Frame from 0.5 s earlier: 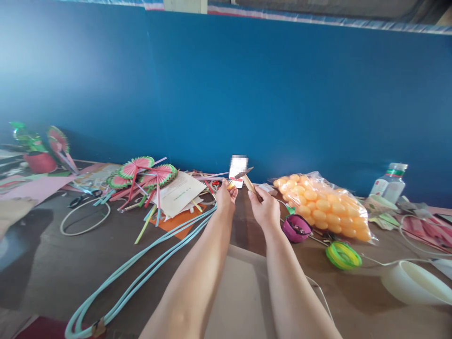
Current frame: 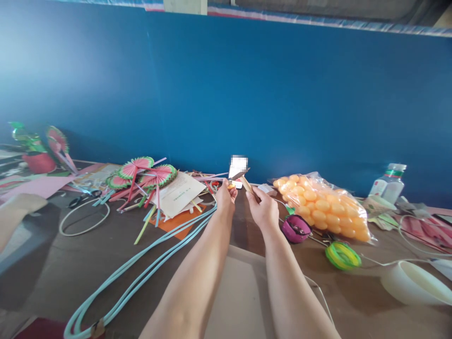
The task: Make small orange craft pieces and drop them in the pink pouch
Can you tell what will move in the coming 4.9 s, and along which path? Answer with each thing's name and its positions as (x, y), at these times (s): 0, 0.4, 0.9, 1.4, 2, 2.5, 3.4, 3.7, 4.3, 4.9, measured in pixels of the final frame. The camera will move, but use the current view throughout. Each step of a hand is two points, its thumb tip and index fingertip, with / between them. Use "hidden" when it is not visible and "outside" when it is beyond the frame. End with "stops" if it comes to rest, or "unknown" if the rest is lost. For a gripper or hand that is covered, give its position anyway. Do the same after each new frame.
wooden-handled hammer: (249, 188) (248, 190) (253, 192) (249, 193) (251, 191) (250, 193) (248, 194) (248, 194) (249, 194) (255, 205)
right hand: (249, 193)/(249, 187) (249, 193)/(249, 187) (249, 194)/(247, 187) (246, 195)/(244, 189) (249, 192)/(249, 186) (248, 193)/(248, 187) (248, 195)/(246, 188) (247, 195)/(246, 188) (247, 196)/(245, 189) (254, 208)/(256, 207)

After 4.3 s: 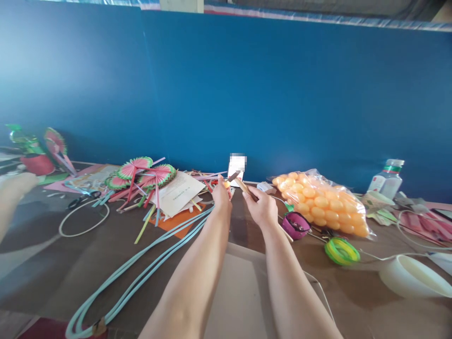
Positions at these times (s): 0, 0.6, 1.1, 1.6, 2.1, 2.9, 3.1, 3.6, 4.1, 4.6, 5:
wooden-handled hammer: (247, 190) (254, 202) (252, 208) (258, 209) stops
small orange craft piece: (226, 185) (227, 185) (235, 186) (247, 188) (248, 188) (250, 188) (250, 188) (252, 188) (247, 189) stops
left hand: (220, 172)/(227, 182) (220, 172)/(226, 182) (231, 175)/(235, 184) (246, 180)/(247, 186) (249, 178)/(248, 186) (251, 178)/(250, 187) (251, 179)/(250, 187) (252, 181)/(250, 187) (245, 182)/(245, 187) stops
right hand: (246, 193)/(245, 187) (254, 205)/(255, 205) (253, 199)/(252, 197) (247, 190)/(248, 184) (250, 191)/(249, 184) (249, 189)/(250, 183) (251, 189)/(252, 183) (251, 188)/(252, 183) (258, 164)/(257, 157) (306, 222)/(304, 227) (306, 227)/(303, 229)

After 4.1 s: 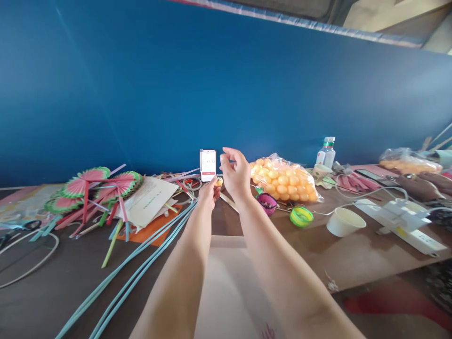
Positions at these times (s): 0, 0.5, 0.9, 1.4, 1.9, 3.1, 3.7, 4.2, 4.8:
right hand: (222, 156)/(221, 150) (272, 200)/(271, 205) (273, 204)/(271, 207) (272, 204)/(270, 207) (267, 199)/(267, 202) (224, 182)/(230, 181) (224, 181)/(227, 180) stops

